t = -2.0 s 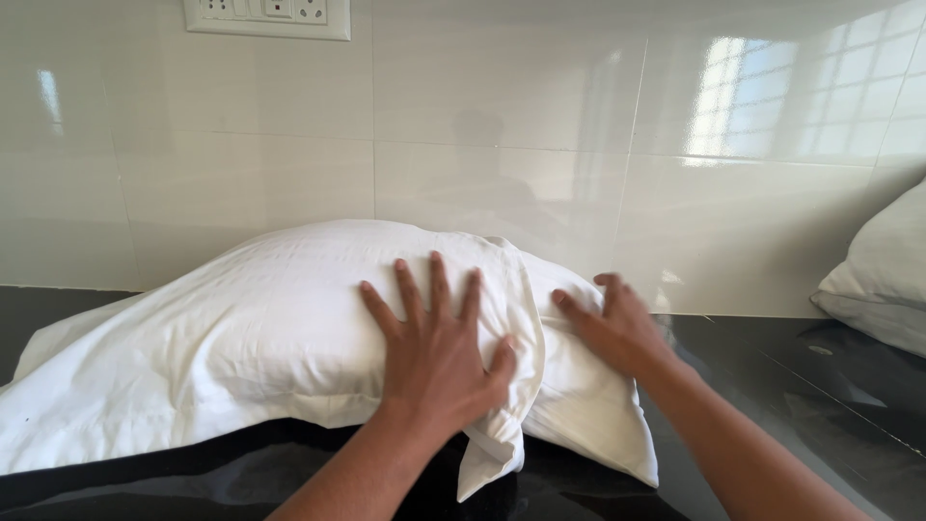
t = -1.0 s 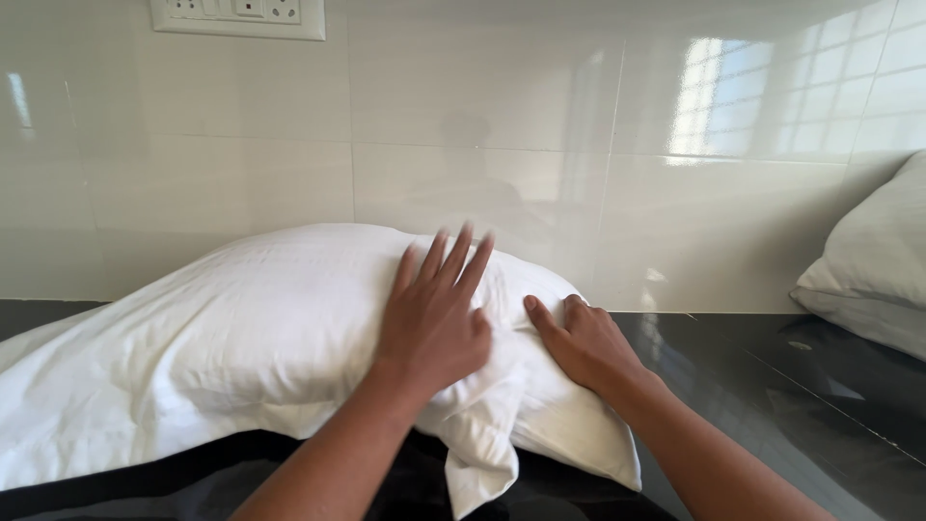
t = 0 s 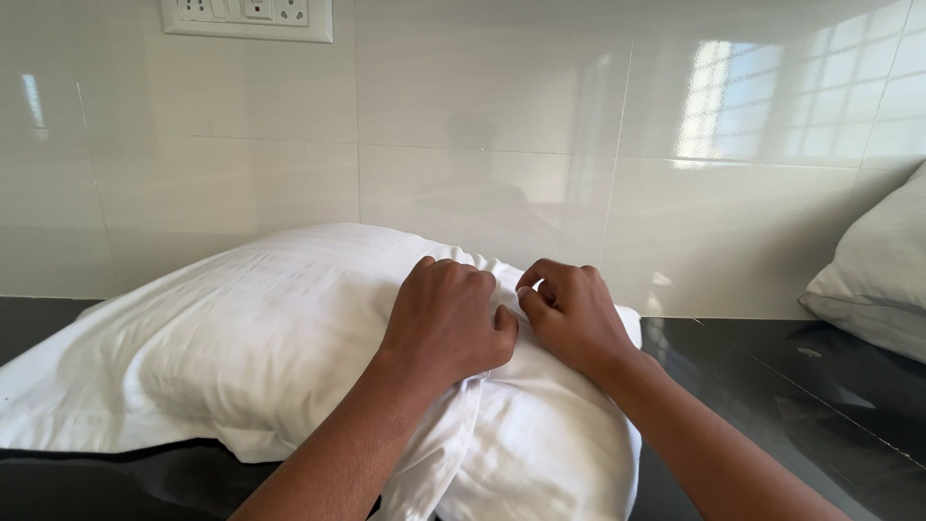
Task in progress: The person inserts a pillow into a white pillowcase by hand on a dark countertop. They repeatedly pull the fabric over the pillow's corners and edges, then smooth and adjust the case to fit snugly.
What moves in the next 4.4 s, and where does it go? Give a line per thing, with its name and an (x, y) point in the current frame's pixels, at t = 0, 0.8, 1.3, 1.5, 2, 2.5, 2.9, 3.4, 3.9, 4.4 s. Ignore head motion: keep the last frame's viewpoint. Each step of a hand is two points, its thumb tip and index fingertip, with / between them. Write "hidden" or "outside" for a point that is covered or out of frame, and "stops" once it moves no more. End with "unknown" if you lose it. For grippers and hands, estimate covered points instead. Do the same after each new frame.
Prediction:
white pillowcase: (275, 336) (270, 340) (270, 339) (274, 341) (257, 310) (256, 300) (261, 267) (304, 312) stops
white striped pillow: (543, 427) (540, 424) (541, 424) (543, 427) (537, 421) (527, 420) (489, 421) (512, 435) (522, 436) (543, 427)
left hand: (498, 315)/(467, 322) (483, 326)/(458, 338) (496, 343)/(467, 351) (495, 338)/(471, 340) (520, 297)/(516, 289) (495, 268)/(500, 270) (527, 268)/(530, 260) (541, 295)/(544, 287) (496, 306)/(492, 304) (504, 298)/(487, 300)
right hand: (533, 298)/(532, 296) (508, 292)/(547, 335) (522, 304)/(525, 344) (517, 314)/(542, 356) (522, 311)/(535, 335) (512, 297)/(540, 312) (495, 296)/(484, 291) (502, 315)/(496, 326) (511, 312)/(505, 326) (533, 310)/(543, 319)

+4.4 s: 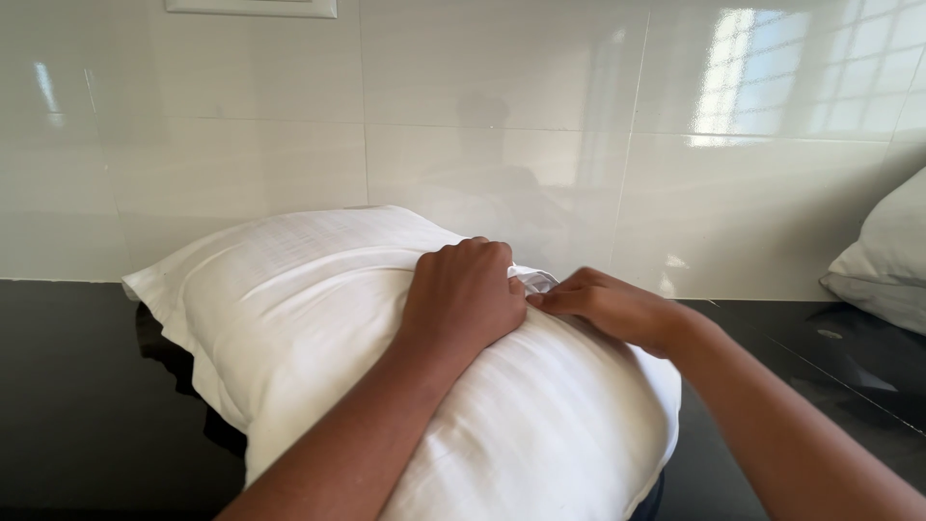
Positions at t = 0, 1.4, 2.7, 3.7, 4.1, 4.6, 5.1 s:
white pillowcase: (304, 304) (278, 300) (271, 302) (282, 300) (293, 308) (242, 314) (269, 305)
white striped pillow: (550, 412) (566, 397) (541, 284) (578, 312) (580, 298) (547, 282) (547, 291)
left hand: (509, 282)/(492, 284) (496, 293)/(478, 267) (468, 296)/(450, 293) (526, 372)/(428, 357) (559, 443)/(540, 434) (374, 271)/(342, 255) (439, 275)/(432, 269)
right hand: (539, 295)/(550, 304) (550, 376)/(546, 284) (493, 383)/(501, 326) (496, 303)/(491, 292) (523, 294)/(519, 285) (496, 351)/(498, 328) (470, 388)/(462, 342)

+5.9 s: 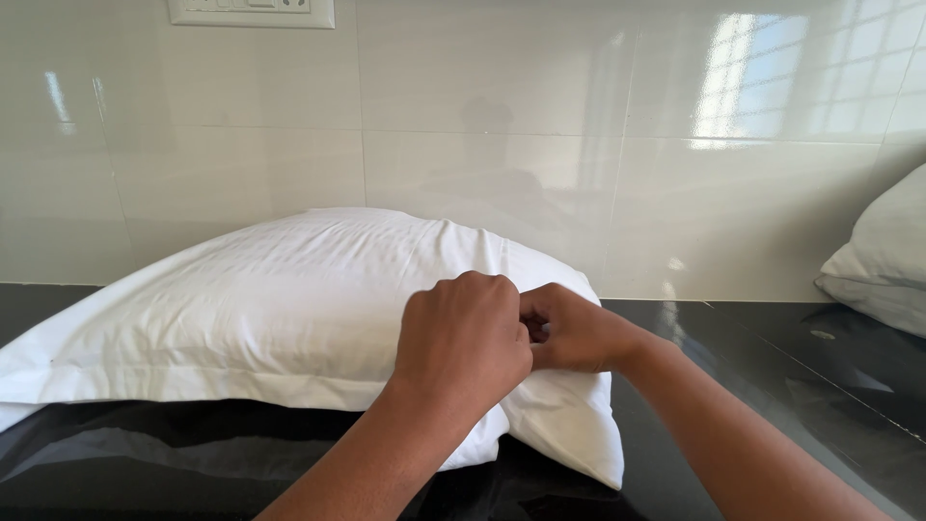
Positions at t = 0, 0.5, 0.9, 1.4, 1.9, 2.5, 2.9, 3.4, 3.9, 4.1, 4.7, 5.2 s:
white pillowcase: (282, 311) (279, 313) (277, 311) (284, 315) (284, 308) (271, 321) (252, 300) (254, 296) (255, 291) (258, 285) (290, 303) (302, 320)
white striped pillow: (561, 394) (560, 381) (559, 393) (550, 398) (540, 402) (544, 402) (540, 405) (527, 406) (493, 406) (476, 409) (498, 430) (541, 450)
left hand: (497, 335)/(484, 341) (517, 291)/(505, 300) (492, 336)/(477, 265) (501, 263)/(475, 274) (514, 290)/(472, 277) (503, 300)/(492, 292) (504, 281)/(507, 283) (522, 309)/(516, 301) (514, 299)/(511, 294) (514, 291)/(514, 287) (519, 322)/(523, 308) (530, 342)/(532, 330)
right hand: (510, 361)/(504, 346) (536, 291)/(530, 300) (513, 335)/(525, 259) (517, 312)/(523, 299) (538, 293)/(546, 308) (548, 296)/(561, 329) (538, 325)/(524, 311) (529, 326)/(515, 334) (500, 316)/(496, 327) (488, 314)/(485, 324) (502, 331)/(508, 332) (517, 323)/(528, 320)

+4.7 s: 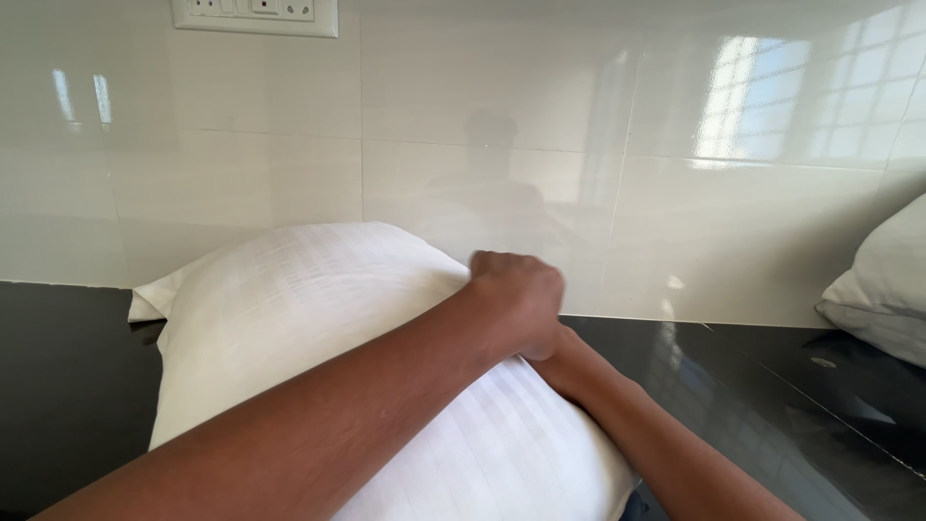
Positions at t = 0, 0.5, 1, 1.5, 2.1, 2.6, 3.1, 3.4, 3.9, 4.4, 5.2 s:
white pillowcase: (289, 311) (300, 329) (287, 321) (292, 321) (295, 322) (272, 325) (259, 318) (257, 323) (260, 316) stops
white striped pillow: (499, 449) (543, 471) (524, 437) (546, 437) (552, 442) (538, 424) (529, 433) (539, 454) (544, 420) (545, 427) (530, 306)
left hand: (524, 337)/(528, 323) (535, 360)/(538, 346) (486, 350)/(466, 360) (516, 319)/(492, 335) (528, 320)/(519, 322) (489, 328)/(463, 342) (473, 341)/(468, 320) (502, 350)/(494, 326) (486, 342)/(482, 340) (469, 384)/(442, 391) (472, 407)/(427, 433)
right hand: (506, 344)/(512, 345) (521, 336)/(533, 333) (534, 329)/(545, 344) (550, 310)/(563, 337) (553, 314)/(532, 296) (552, 293)/(568, 302) (489, 346)/(524, 284) (528, 332)/(535, 323) (499, 368)/(514, 359) (496, 369)/(487, 360) (493, 400)/(475, 349)

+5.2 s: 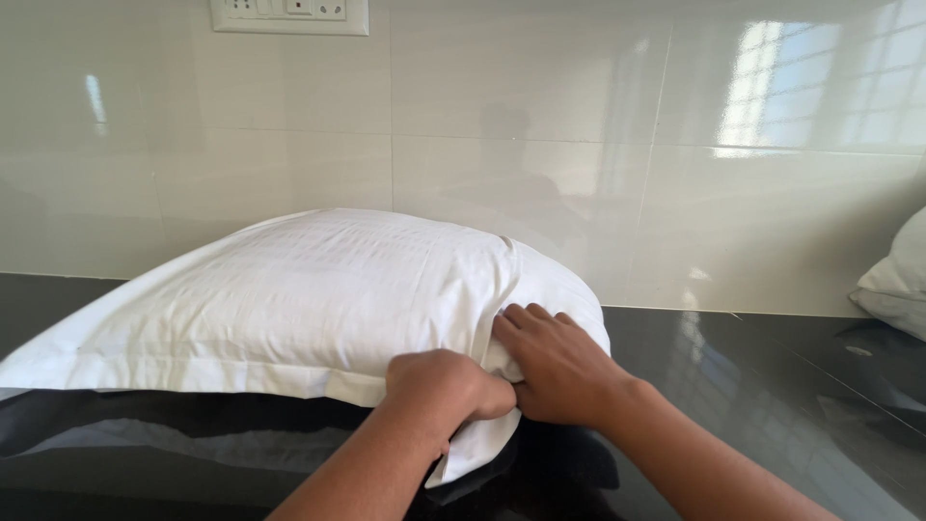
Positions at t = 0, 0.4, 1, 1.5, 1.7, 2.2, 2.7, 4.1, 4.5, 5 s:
white striped pillow: (557, 297) (564, 292) (614, 316) (591, 294) (601, 321) (570, 424) (569, 431) (589, 399) (580, 380) (559, 387)
left hand: (503, 393)/(460, 419) (510, 349)/(475, 334) (596, 399)/(524, 383) (550, 304)/(526, 314) (500, 286)/(479, 295) (507, 336)/(488, 351) (518, 343)/(508, 345) (567, 384)/(535, 328) (524, 371)/(524, 320) (518, 314)/(519, 315)
right hand: (523, 387)/(504, 339) (516, 347)/(513, 312) (536, 318)/(520, 270) (522, 343)/(528, 319) (503, 346)/(496, 312) (509, 390)/(504, 351) (505, 379)/(487, 357) (562, 336)/(585, 279) (564, 286)/(577, 324) (569, 289)/(558, 323)

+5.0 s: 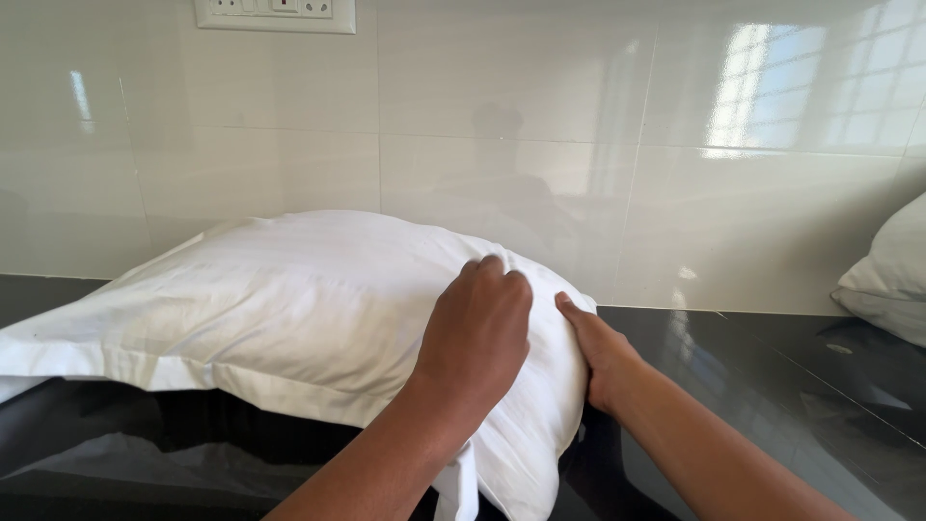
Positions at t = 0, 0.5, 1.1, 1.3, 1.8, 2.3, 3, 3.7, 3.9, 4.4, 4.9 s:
white pillowcase: (297, 307) (291, 308) (274, 309) (262, 309) (245, 314) (235, 310) (254, 295) (272, 304) (263, 303) (254, 314) (261, 309)
white striped pillow: (543, 391) (552, 403) (514, 392) (494, 385) (480, 393) (481, 399) (439, 405) (445, 430) (440, 422) (473, 432) (491, 421)
left hand: (500, 319)/(501, 320) (514, 357)/(518, 350) (509, 261)/(504, 257) (489, 297)/(464, 263) (460, 296)/(451, 282) (473, 275)/(476, 271) (486, 273)/(484, 274) (509, 304)/(505, 294) (471, 311)/(462, 300) (474, 322)/(467, 313) (485, 261)/(477, 262)
right hand: (553, 293)/(543, 326) (554, 300)/(556, 333) (570, 304)/(577, 311) (575, 308)/(569, 316) (562, 278)/(563, 301) (509, 320)/(505, 345) (480, 300)/(465, 296) (496, 310)/(486, 310) (505, 305)/(495, 313) (530, 302)/(542, 320) (479, 385)/(497, 296)

